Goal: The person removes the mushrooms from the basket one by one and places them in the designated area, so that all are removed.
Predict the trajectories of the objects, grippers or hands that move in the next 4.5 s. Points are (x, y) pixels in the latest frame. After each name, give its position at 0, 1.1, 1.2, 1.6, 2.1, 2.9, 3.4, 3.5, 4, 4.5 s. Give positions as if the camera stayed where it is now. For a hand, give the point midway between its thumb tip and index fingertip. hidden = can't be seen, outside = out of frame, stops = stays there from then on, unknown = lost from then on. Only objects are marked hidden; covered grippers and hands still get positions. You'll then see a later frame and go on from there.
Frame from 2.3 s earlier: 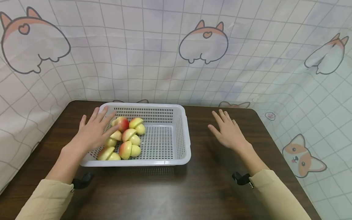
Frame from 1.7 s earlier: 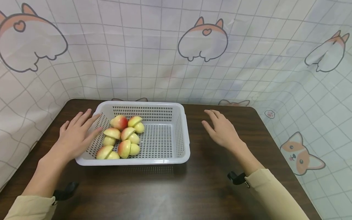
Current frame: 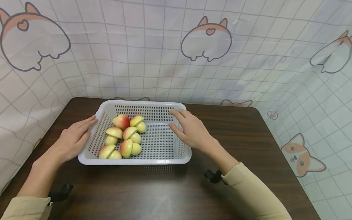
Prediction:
yellow toy mushroom with red-tipped cap: (130, 149) (130, 149) (130, 149) (130, 149) (130, 149) (134, 150) (138, 149) (138, 149) (142, 148) (144, 141)
right hand: (169, 119) (140, 134) (138, 135) (137, 134) (132, 144) (134, 150) (135, 149) (135, 150) (138, 148) (140, 138)

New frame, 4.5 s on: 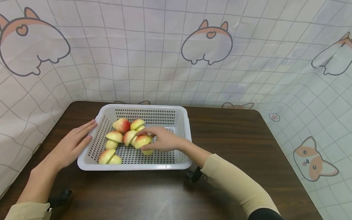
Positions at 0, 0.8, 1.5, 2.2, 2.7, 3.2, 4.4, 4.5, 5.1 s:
yellow toy mushroom with red-tipped cap: (145, 144) (150, 138) (161, 132) (182, 124) (195, 121) (199, 123) (201, 130) stops
right hand: (140, 141) (148, 135) (160, 129) (181, 119) (193, 117) (197, 119) (199, 125) stops

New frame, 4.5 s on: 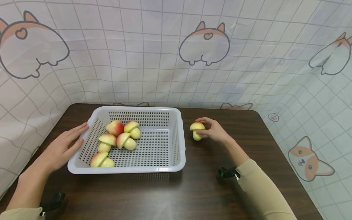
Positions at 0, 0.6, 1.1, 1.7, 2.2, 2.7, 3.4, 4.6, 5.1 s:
right hand: (195, 126) (195, 127) (195, 126) (198, 126) (199, 119) (194, 114) (180, 114) (155, 124) (145, 132)

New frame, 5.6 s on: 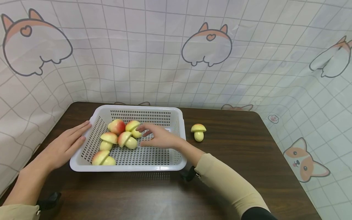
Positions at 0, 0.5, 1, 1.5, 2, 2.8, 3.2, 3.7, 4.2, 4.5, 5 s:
yellow toy mushroom with red-tipped cap: (127, 140) (127, 140) (127, 140) (126, 145) (128, 149) (129, 153) (131, 154) (132, 155) (134, 151) (135, 150) (141, 146)
right hand: (140, 136) (134, 138) (132, 141) (132, 143) (134, 146) (132, 149) (134, 149) (133, 151) (133, 147) (134, 146) (139, 142)

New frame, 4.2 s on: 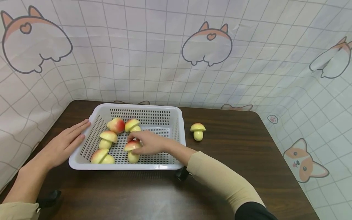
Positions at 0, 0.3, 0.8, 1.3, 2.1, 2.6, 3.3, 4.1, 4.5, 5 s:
yellow toy mushroom with red-tipped cap: (133, 150) (134, 149) (140, 145) (147, 140) (169, 126) (184, 125) (200, 129) (213, 133) stops
right hand: (132, 146) (133, 144) (138, 141) (146, 135) (168, 120) (183, 120) (199, 124) (211, 129) stops

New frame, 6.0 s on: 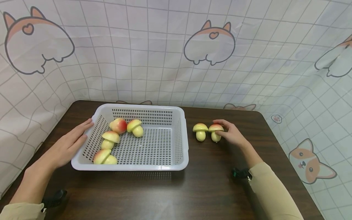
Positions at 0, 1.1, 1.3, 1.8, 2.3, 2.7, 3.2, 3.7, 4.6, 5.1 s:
right hand: (212, 126) (212, 113) (206, 111) (186, 109) (169, 109) (157, 111) (150, 112) (139, 112) (133, 124) (134, 126)

